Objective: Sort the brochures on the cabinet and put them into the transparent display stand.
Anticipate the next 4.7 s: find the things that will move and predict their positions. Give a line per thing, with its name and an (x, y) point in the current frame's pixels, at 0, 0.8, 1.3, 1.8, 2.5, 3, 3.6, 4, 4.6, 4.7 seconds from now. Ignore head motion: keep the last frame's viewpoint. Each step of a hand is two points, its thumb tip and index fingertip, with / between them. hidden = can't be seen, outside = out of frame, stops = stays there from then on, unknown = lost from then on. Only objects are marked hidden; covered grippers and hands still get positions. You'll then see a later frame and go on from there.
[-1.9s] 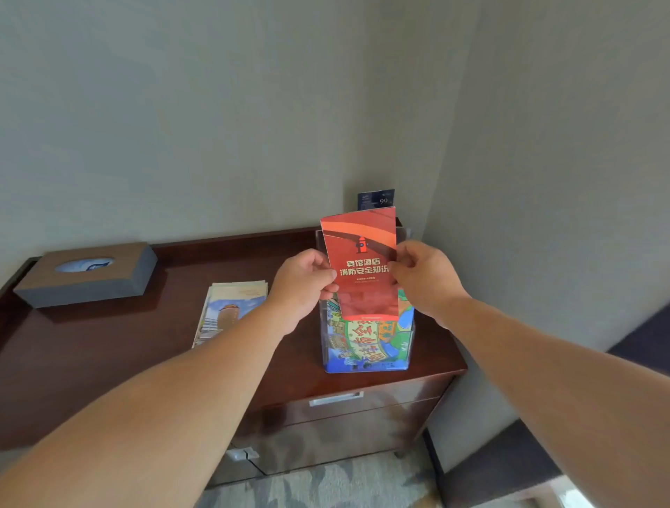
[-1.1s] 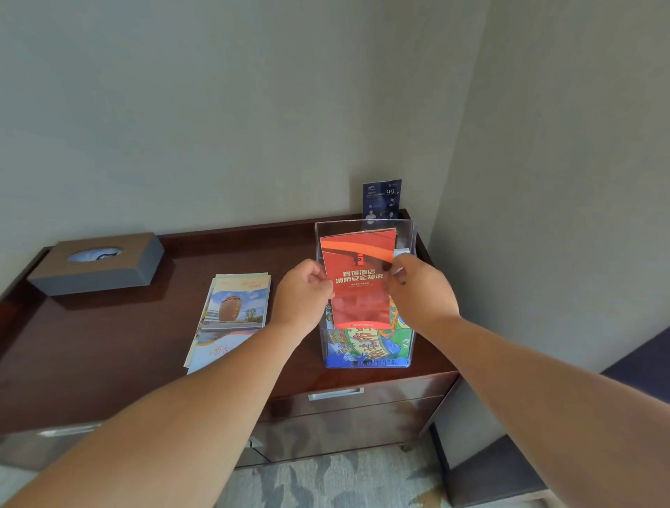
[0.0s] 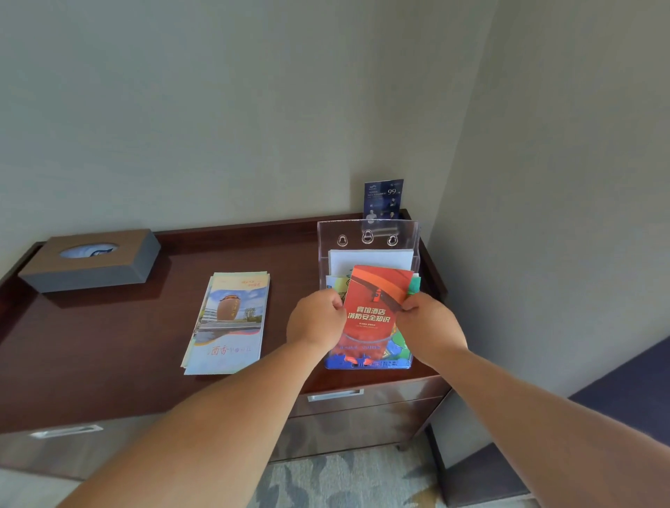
brochure stack with brown urn cover: (228, 322) (228, 322) (228, 322) (214, 313) (224, 313) (238, 326) (222, 266) (215, 273) (213, 267) (211, 248)
left hand: (335, 304)/(342, 311) (341, 303)/(340, 314) (317, 292)/(301, 307) (201, 321)/(199, 328) (219, 317)/(217, 320) (226, 319)/(223, 319) (209, 279)/(219, 270) (197, 280)/(213, 263) (188, 267)/(192, 271) (187, 249)/(191, 251)
right hand: (400, 304)/(399, 316) (404, 303)/(398, 306) (341, 304)/(340, 311) (252, 318)/(256, 325) (252, 321)/(254, 326) (267, 334)/(271, 335) (257, 280)/(258, 274) (256, 275)/(254, 273) (257, 265)/(255, 269) (258, 245)/(255, 250)

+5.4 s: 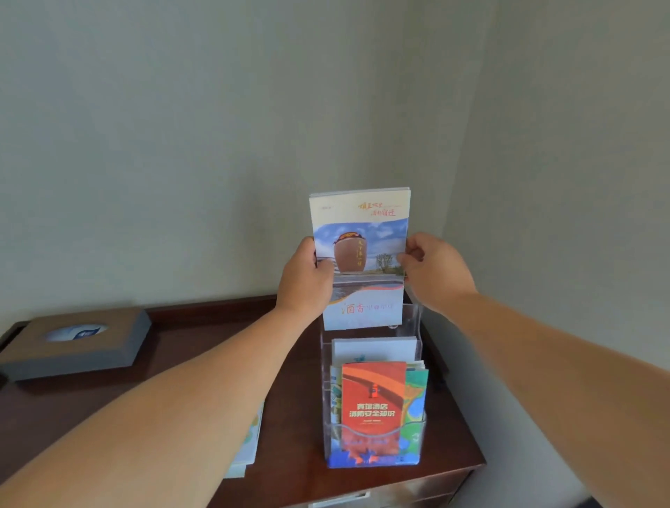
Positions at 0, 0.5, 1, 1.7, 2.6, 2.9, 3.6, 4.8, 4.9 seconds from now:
brochure stack with brown urn cover: (362, 262) (380, 309) (377, 317) stops
pale blue illustrated booklet stack: (249, 440) (249, 440) (249, 440) (249, 440) (249, 440) (250, 408) (266, 412) (249, 420) (252, 415)
left hand: (318, 261)/(323, 260) (339, 318)/(352, 318) (332, 326)/(341, 331) (337, 320)/(340, 309) (231, 346)/(229, 354) (185, 401)/(177, 405) (211, 395)/(217, 396) (196, 410)/(192, 413) (200, 400)/(197, 402)
right hand: (403, 254)/(402, 260) (421, 301)/(421, 304) (415, 319)/(412, 326) (412, 320)/(405, 315) (271, 330)/(268, 327) (243, 398)/(261, 389) (247, 413)/(251, 412) (245, 407)/(245, 406) (242, 404)/(243, 404)

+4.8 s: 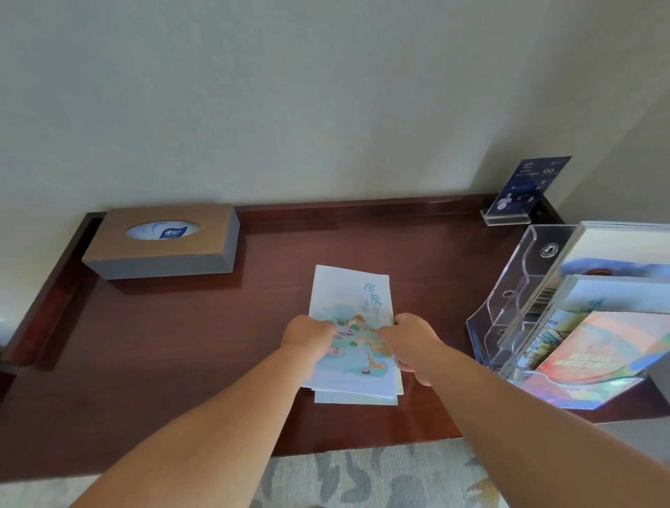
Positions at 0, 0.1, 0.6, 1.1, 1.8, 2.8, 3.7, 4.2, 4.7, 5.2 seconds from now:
pale blue illustrated booklet stack: (352, 333) (355, 328) (367, 293) (365, 292) (630, 81) (657, 179) (617, 207) (624, 207) (625, 205) (617, 208)
left hand: (326, 330)/(322, 333) (330, 321)/(326, 322) (329, 298)/(339, 289) (327, 293)/(341, 275) (541, 97)/(561, 61) (609, 173)/(606, 157) (574, 207)/(559, 191) (583, 191)/(578, 172) (591, 185)/(579, 164) (589, 187)/(577, 164)
right hand: (384, 333)/(380, 331) (380, 330)/(378, 329) (397, 284)/(401, 275) (405, 284)/(403, 280) outside outside outside/(660, 210) outside outside outside

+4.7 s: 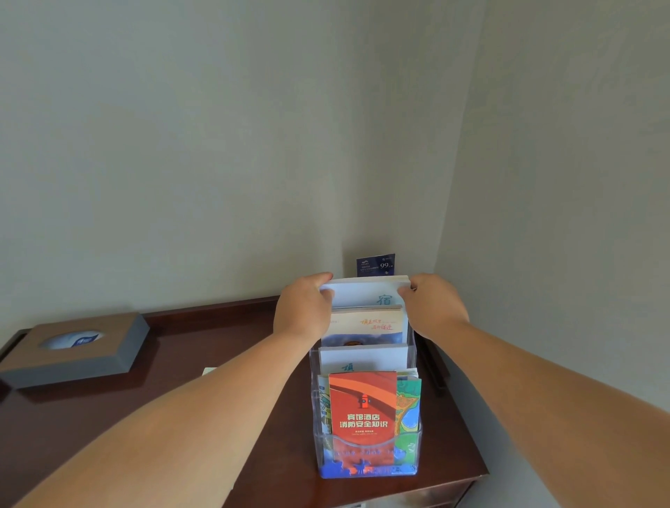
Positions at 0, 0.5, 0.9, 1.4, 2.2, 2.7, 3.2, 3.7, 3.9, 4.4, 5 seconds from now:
green landscape brochure: (223, 449) (223, 449) (223, 449) (228, 420) (225, 433) (221, 377) (313, 277) (361, 277) (362, 293) (365, 317) (360, 324)
left hand: (324, 283)/(326, 268) (322, 284)/(326, 268) (280, 285)/(285, 294) (201, 394)/(208, 399) (177, 422)/(182, 423) (172, 369)/(170, 374) (265, 275)/(257, 284) (310, 278)/(309, 289) (315, 292)/(311, 308) (311, 328)/(319, 338) (311, 330)/(316, 340)
right hand: (408, 285)/(407, 297) (407, 289)/(402, 299) (333, 262)/(334, 237) (240, 381)/(243, 378) (230, 414)/(234, 428) (249, 367)/(239, 366) (351, 274)/(343, 279) (399, 272)/(390, 274) (404, 292)/(402, 302) (410, 327)/(410, 341) (401, 330)/(401, 336)

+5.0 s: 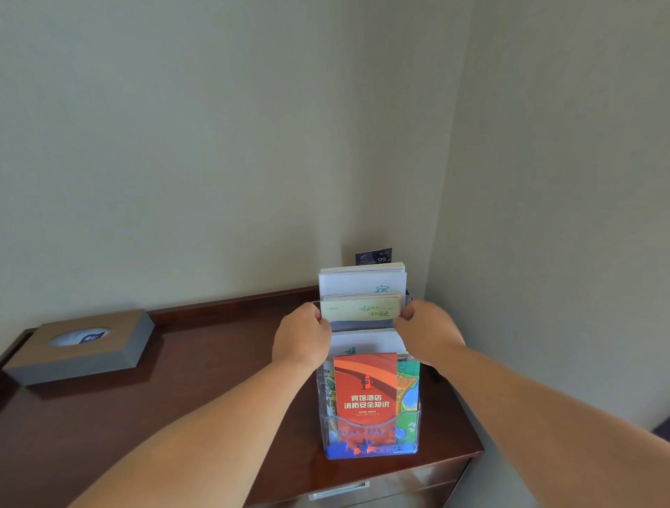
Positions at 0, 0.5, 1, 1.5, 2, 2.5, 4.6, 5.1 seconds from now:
red fire-safety brochure: (366, 400) (366, 400) (366, 400) (366, 400) (366, 400) (366, 400) (225, 317) (225, 300)
pale blue illustrated booklet stack: (362, 281) (362, 281) (362, 281) (362, 281) (362, 281) (362, 281) (232, 234) (229, 224)
green landscape brochure: (361, 311) (363, 311) (364, 310) (362, 311) (364, 311) (363, 310) (234, 258) (232, 246)
transparent display stand: (368, 380) (368, 380) (368, 380) (368, 380) (368, 380) (368, 380) (238, 307) (238, 292)
left hand: (315, 316)/(321, 325) (323, 315)/(322, 328) (323, 311)/(325, 328) (321, 313)/(321, 328) (325, 318)/(324, 333) (327, 324)/(325, 345) unknown
right hand: (400, 315)/(400, 321) (398, 311)/(396, 308) (396, 316)/(395, 314) (395, 316)/(397, 317) (396, 319)/(397, 325) (392, 325)/(398, 339) (257, 253)/(260, 280) (254, 247)/(251, 269)

